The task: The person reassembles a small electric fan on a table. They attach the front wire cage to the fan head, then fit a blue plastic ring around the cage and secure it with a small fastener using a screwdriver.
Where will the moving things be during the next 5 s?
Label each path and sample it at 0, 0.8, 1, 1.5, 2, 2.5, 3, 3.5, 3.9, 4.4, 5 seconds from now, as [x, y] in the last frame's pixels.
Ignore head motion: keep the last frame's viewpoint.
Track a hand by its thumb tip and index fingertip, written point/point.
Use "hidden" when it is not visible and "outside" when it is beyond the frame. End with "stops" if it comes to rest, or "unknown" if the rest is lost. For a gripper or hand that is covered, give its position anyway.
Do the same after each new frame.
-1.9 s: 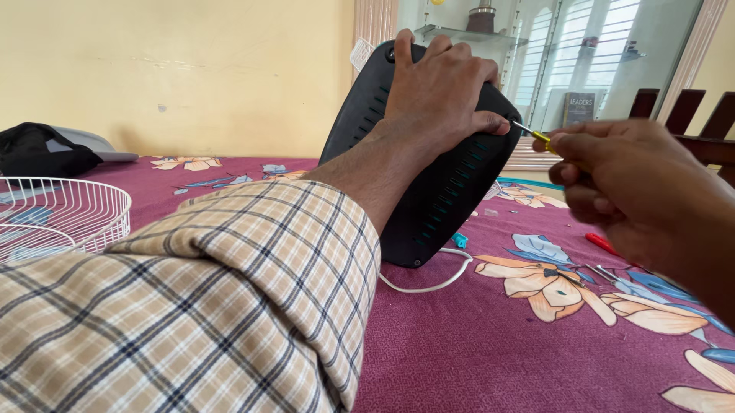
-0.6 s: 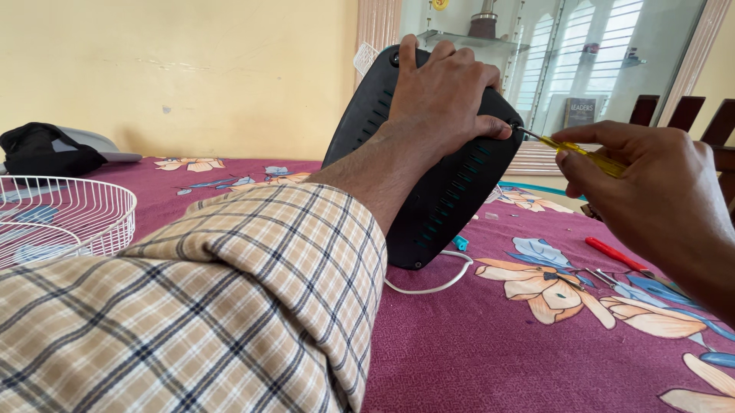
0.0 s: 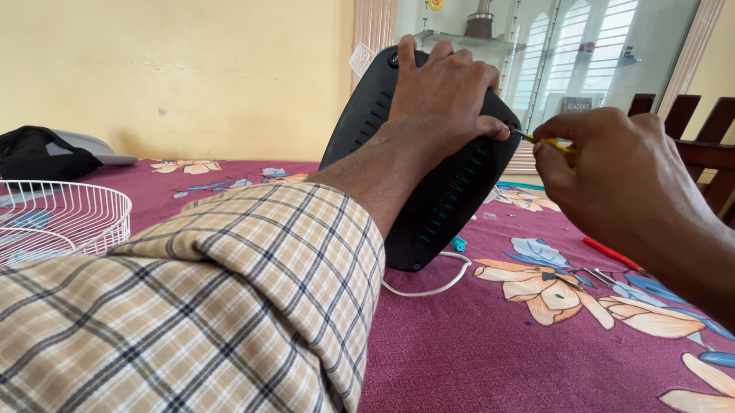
yellow screwdriver: [554, 143] [558, 155] [585, 217] [554, 274] [549, 294] stops
turquoise table fan: [425, 181] [420, 177] [416, 176] [424, 159] [416, 163] [396, 158] [325, 158] [340, 145] [345, 142] [334, 141] [344, 143]
left hand: [508, 137]/[489, 87] [498, 139]/[487, 88] [487, 134]/[479, 82] [426, 142]/[376, 32] [361, 200]/[348, 206] [334, 197]/[319, 194] [251, 184]/[209, 182] [269, 145]/[217, 149] [391, 206]/[273, 137] [368, 213]/[273, 151] [347, 203]/[257, 146]
right hand: [546, 146]/[542, 143] [596, 165]/[547, 161] [589, 204]/[561, 218] [547, 283]/[549, 272] [534, 243]/[538, 246] [451, 200]/[439, 199] [360, 229]/[353, 195] [460, 207]/[457, 205] [506, 192]/[507, 206] [476, 190]/[466, 209] [467, 193]/[459, 209]

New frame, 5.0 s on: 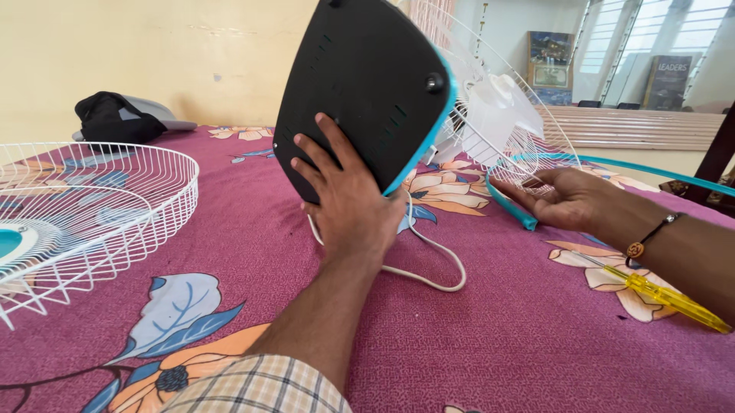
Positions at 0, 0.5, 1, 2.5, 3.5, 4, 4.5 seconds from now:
turquoise table fan: [402, 115] [397, 134] [416, 143] [405, 142] [409, 140] [418, 135] [429, 132]
left hand: [405, 180]/[316, 116] [344, 186]/[272, 110] [284, 192]/[244, 116] [345, 146]/[359, 165] [307, 144]/[303, 159] [404, 139]/[380, 98] [397, 135]/[375, 129]
right hand: [533, 173]/[519, 190] [536, 154]/[516, 166] [516, 172]/[506, 184] [631, 211]/[623, 229] [630, 181]/[649, 184] [631, 197]/[665, 184] [623, 203]/[661, 193]

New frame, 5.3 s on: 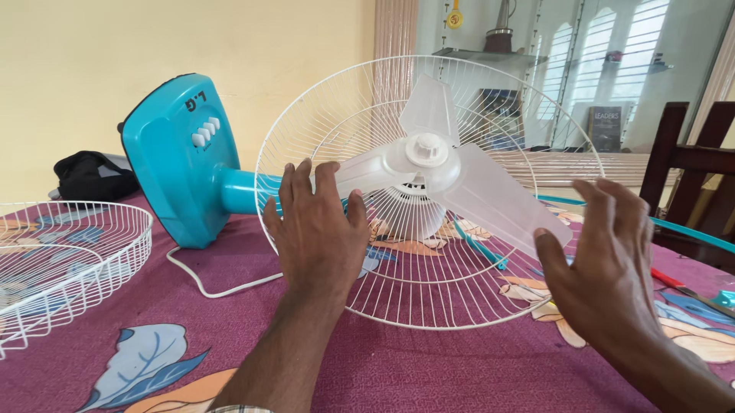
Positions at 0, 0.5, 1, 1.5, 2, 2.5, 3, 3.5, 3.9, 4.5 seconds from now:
white front wire cage with blue cap: [44, 270] [44, 270] [44, 270] outside outside outside [135, 64] [389, 58] [417, 79] [415, 85]
left hand: [358, 197]/[330, 168] [317, 194]/[309, 177] [255, 207]/[243, 185] [80, 340]/[38, 319] outside outside [282, 249]/[301, 202] [434, 243]/[467, 203] [443, 242]/[473, 217] [466, 261]/[422, 220]
right hand: [541, 239]/[581, 188] [462, 254]/[463, 223] [334, 217]/[331, 206] [156, 280]/[152, 222] [65, 334]/[37, 236] [45, 296]/[31, 265] [355, 205]/[363, 198] [597, 182]/[641, 106] [611, 150]/[599, 148] [590, 187]/[606, 164]

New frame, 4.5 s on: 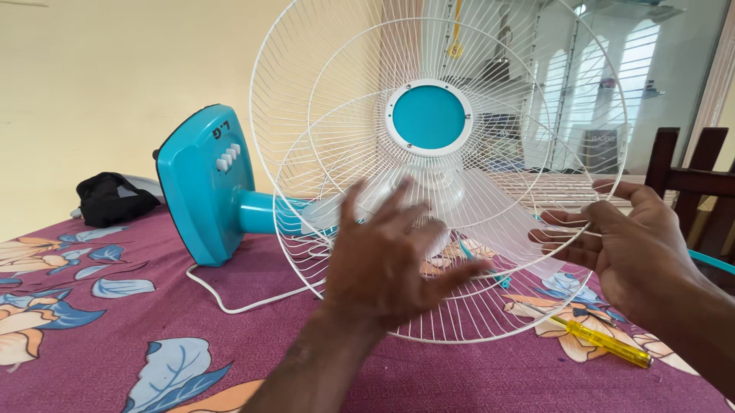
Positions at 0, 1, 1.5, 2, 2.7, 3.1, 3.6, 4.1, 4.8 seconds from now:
white front wire cage with blue cap: [428, 117] [404, 136] [413, 136] [408, 111] [377, 72] [432, 64] [471, 33] [464, 34] [445, 123]
left hand: [481, 272]/[438, 237] [262, 210]/[290, 202] [263, 212]/[290, 204] [216, 208]/[290, 196] [516, 202]/[527, 213] [422, 140]/[495, 170] [360, 125]/[417, 169] [293, 109]/[327, 171] [253, 131]/[287, 175]
right hand: [586, 207]/[599, 187] [586, 193]/[571, 201] [535, 286]/[484, 238] [477, 275]/[446, 252] [468, 261]/[437, 225] [482, 247]/[468, 232] [488, 244]/[468, 225] [529, 256]/[535, 194] [612, 169]/[602, 190]

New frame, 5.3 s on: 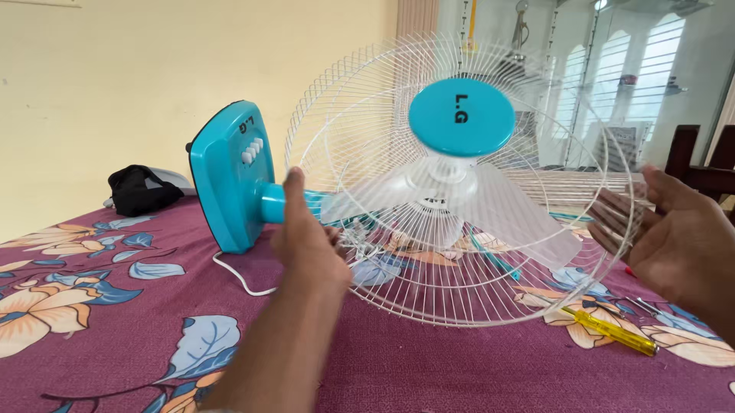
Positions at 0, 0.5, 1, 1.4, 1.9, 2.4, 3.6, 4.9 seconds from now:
white front wire cage with blue cap: [462, 135] [461, 137] [463, 151] [458, 150] [455, 159] [453, 159] [464, 163] [461, 153]
left hand: [293, 174]/[315, 209] [331, 200]/[375, 221] [314, 161]/[324, 190] [308, 171]/[319, 201] [312, 183]/[320, 230] [318, 197]/[315, 215] [338, 189]/[323, 201] [323, 188]/[308, 211]
right hand: [647, 167]/[627, 184] [631, 187]/[614, 221] [637, 183]/[624, 202] [623, 192]/[615, 202] [594, 203]/[612, 190] [593, 199]/[621, 190] [584, 203]/[586, 209] [607, 201]/[594, 209]

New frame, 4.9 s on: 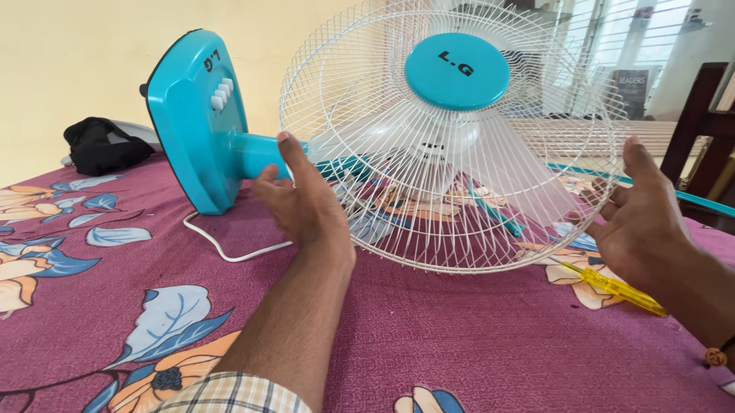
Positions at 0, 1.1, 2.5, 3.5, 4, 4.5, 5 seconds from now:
white front wire cage with blue cap: [456, 92] [440, 91] stops
blue plastic ring: [603, 174] [682, 193] [723, 176] [725, 174] outside outside outside
left hand: [284, 134]/[272, 165] [712, 237]/[671, 204] [668, 242]/[592, 225] outside/[672, 207] outside [676, 235]/[686, 251] [703, 235]/[690, 244]
right hand: [632, 144]/[610, 155] outside outside outside outside/[704, 242] [726, 255]/[704, 261] outside

